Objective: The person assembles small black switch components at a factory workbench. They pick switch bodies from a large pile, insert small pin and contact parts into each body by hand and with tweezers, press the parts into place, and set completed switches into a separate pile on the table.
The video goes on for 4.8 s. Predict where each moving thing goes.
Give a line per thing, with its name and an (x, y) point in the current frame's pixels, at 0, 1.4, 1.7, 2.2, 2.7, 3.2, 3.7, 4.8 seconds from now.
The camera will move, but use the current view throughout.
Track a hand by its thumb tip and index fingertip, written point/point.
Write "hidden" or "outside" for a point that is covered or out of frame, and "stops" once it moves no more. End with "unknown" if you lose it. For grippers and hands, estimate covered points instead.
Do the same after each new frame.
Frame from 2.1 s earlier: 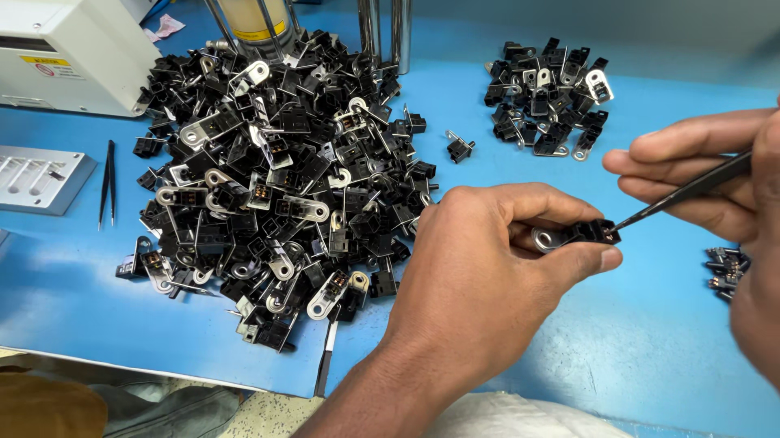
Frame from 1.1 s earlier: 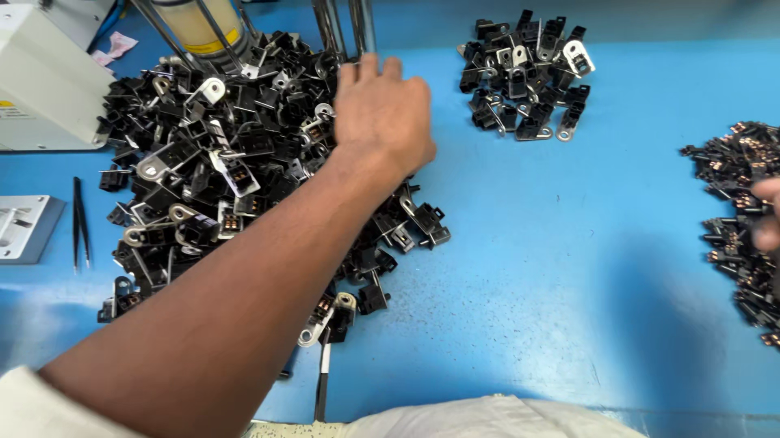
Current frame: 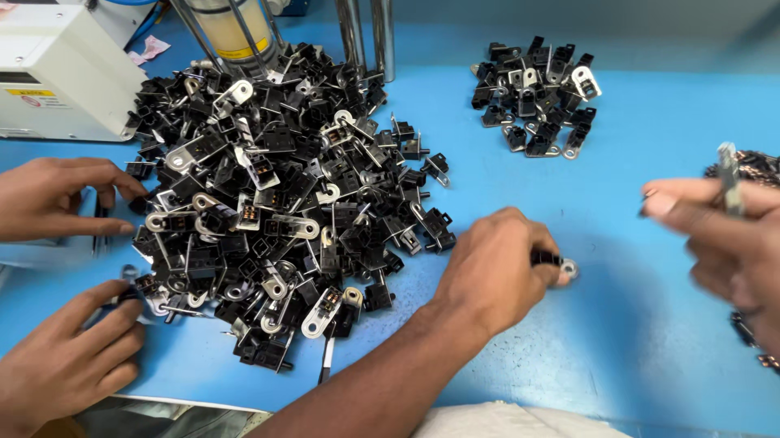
black tweezers: (730, 180) (730, 164) (699, 172) (742, 214) (580, 121) (776, 243) (769, 228) (725, 215)
black switch body with metal tab: (552, 263) (621, 222) (601, 226) (527, 200) hidden hidden hidden hidden
black switch body with metal tab: (542, 141) (542, 141) (542, 141) (542, 141) (540, 135) (541, 275) (540, 283) (546, 267)
small black contact pin: hidden hidden hidden hidden hidden hidden (679, 245) (574, 226)
left hand: (579, 280)/(560, 261) (644, 240)/(623, 213) (635, 249)/(618, 221) (545, 211)/(518, 185) (487, 156)/(476, 122) (574, 305)/(558, 274) (578, 308)/(552, 270) (617, 299)/(531, 272)
right hand: (666, 214)/(658, 212) (766, 118)/(726, 115) (743, 120)/(679, 138) (720, 162)/(690, 160) (549, 153)/(561, 143) (701, 268)/(721, 259) (708, 268)/(709, 248) (595, 240)/(588, 219)

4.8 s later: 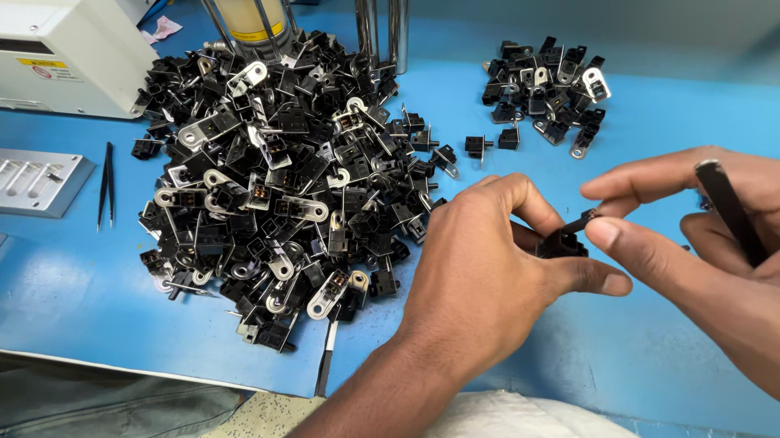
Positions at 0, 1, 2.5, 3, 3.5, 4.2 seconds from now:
black tweezers: (731, 213) (696, 177) (685, 258) (682, 256) (691, 266) (697, 277)
black switch body with metal tab: (561, 246) (595, 226) hidden hidden hidden hidden
black switch body with metal tab: (478, 146) (478, 146) hidden (531, 147) hidden hidden
small black contact pin: (675, 258) (675, 258) hidden hidden hidden (639, 279)
left hand: (623, 289)/(538, 261) (633, 263)/(584, 238) (467, 159)/(471, 142) (530, 179)/(547, 113) (421, 122)/(406, 109) (521, 203)/(521, 202)
right hand: (601, 234)/(595, 214) outside/(707, 137) (638, 281)/(661, 275) (638, 278)/(661, 275) (641, 280)/(662, 281) (629, 290)/(652, 279)

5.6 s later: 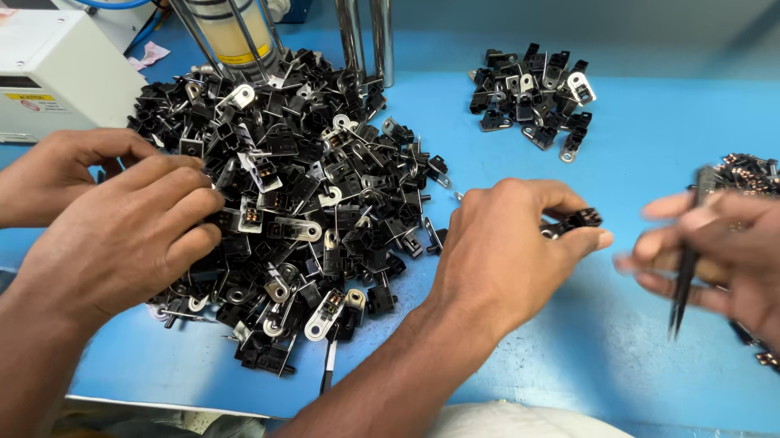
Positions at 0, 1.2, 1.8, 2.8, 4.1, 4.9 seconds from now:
black tweezers: (690, 253) (653, 226) (639, 156) (757, 259) (682, 266) (645, 191)
black switch body with metal tab: (575, 221) (555, 252) hidden hidden hidden hidden
black switch body with metal tab: (573, 141) (573, 141) (573, 141) (563, 299) (544, 236) (570, 239)
small black contact pin: hidden hidden hidden (695, 274) (569, 231) hidden
left hand: (608, 242)/(586, 222) (572, 269)/(560, 251) (465, 253)/(458, 231) (571, 327)/(567, 304) (575, 255)/(561, 229) (590, 260)/(577, 238)
right hand: (695, 195)/(669, 207) (706, 177)/(660, 206) (604, 182)/(612, 172) (707, 289)/(716, 276) (643, 220)/(625, 215) (693, 130)/(615, 163)

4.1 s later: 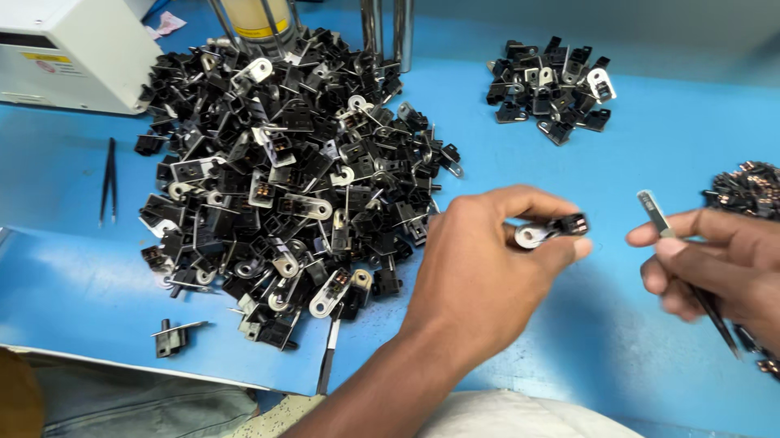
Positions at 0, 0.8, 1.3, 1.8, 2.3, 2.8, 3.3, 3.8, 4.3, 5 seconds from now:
black tweezers: (687, 270) (660, 188) (707, 214) (664, 203) (734, 210) (678, 199) (742, 212) (637, 260) (662, 272) (702, 223)
black switch body with metal tab: (552, 230) (578, 235) (595, 240) (563, 235) (558, 235) (577, 237) (527, 203) hidden hidden hidden
black switch body with metal tab: (556, 129) (556, 129) (556, 129) (556, 129) (556, 129) (556, 129) (556, 129) (572, 149) (585, 166) (588, 231)
small black contact pin: hidden hidden hidden hidden (586, 227) (606, 230) hidden hidden hidden hidden
small black contact pin: hidden hidden hidden hidden hidden hidden hidden (605, 274) (609, 275) (619, 230)
left hand: (584, 248)/(571, 222) (599, 253)/(587, 232) (617, 261)/(602, 238) (599, 248)/(581, 228) (586, 250)/(571, 227) (602, 256)/(584, 237) (528, 221)/(522, 202) (551, 141)/(562, 121) (584, 175)/(575, 158) (617, 249)/(607, 191)
right hand: (652, 222)/(634, 216) (717, 126)/(632, 158) outside/(716, 187) (630, 236)/(623, 249) (772, 147)/(722, 138) (755, 136)/(662, 144) (703, 240)/(710, 246) (617, 295)/(637, 287) (622, 288)/(632, 284) (641, 255)/(641, 232)

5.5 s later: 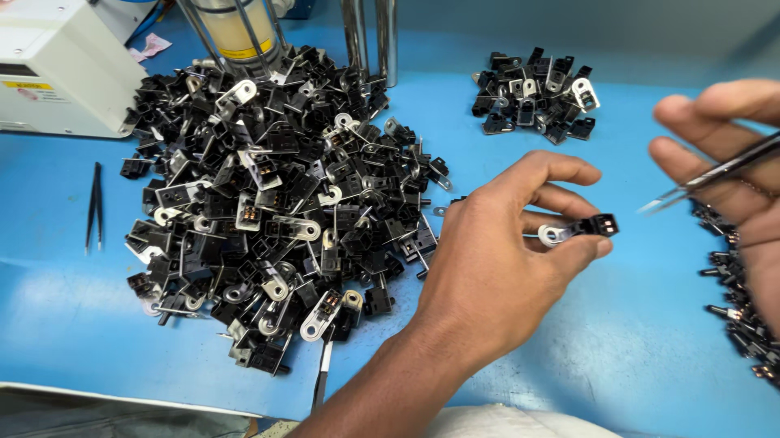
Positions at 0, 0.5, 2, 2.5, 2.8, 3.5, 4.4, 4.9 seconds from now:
black tweezers: (713, 176) (656, 200) (618, 109) (659, 305) (749, 266) (690, 277) (677, 262) (726, 270)
black switch body with metal tab: (581, 127) (581, 127) (582, 128) (571, 302) (562, 332) (566, 333) (553, 294) (567, 263)
small black contact pin: hidden hidden hidden hidden (710, 300) (637, 285) (578, 278) (595, 260)
left hand: (604, 251)/(592, 183) (591, 252)/(575, 192) (449, 224)/(454, 205) (589, 328)/(578, 299) (587, 369)/(574, 343) (606, 372)/(589, 342) (589, 327)/(575, 295) (602, 288)/(588, 262)
right hand: outside/(706, 125) (682, 144)/(650, 161) (592, 141)/(608, 131) (621, 323)/(612, 296) (708, 310)/(709, 288) (644, 292)/(649, 274) (621, 296)/(626, 277) (753, 214)/(715, 216)

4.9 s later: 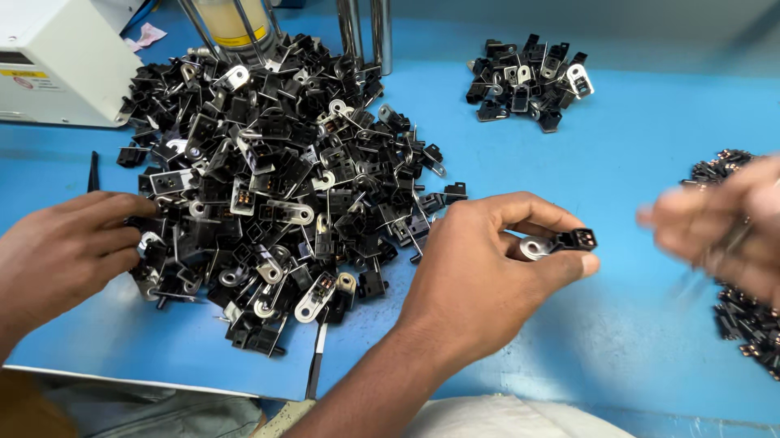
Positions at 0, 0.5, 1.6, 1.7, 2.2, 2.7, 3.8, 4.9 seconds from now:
black tweezers: (719, 253) (647, 196) (670, 291) (675, 277) (772, 159) (735, 182) (702, 212) (556, 97)
black switch body with metal tab: (550, 120) (550, 120) hidden hidden (583, 226) (573, 215) (520, 187) hidden
small black contact pin: hidden hidden (621, 294) (613, 276) (637, 213) (601, 206) hidden hidden
left hand: (591, 265)/(578, 241) (595, 249)/(576, 232) (549, 115)/(560, 99) (547, 121)/(553, 104) (610, 241)/(592, 222) (599, 230)/(579, 216) (534, 207)/(526, 191) (518, 189)/(492, 135)
right hand: (746, 196)/(709, 200) (710, 104)/(643, 145) (636, 320)/(649, 311) (624, 298)/(636, 291) (663, 221)/(672, 211) (646, 213)/(651, 196) (690, 150)/(686, 138) (507, 140)/(521, 145)

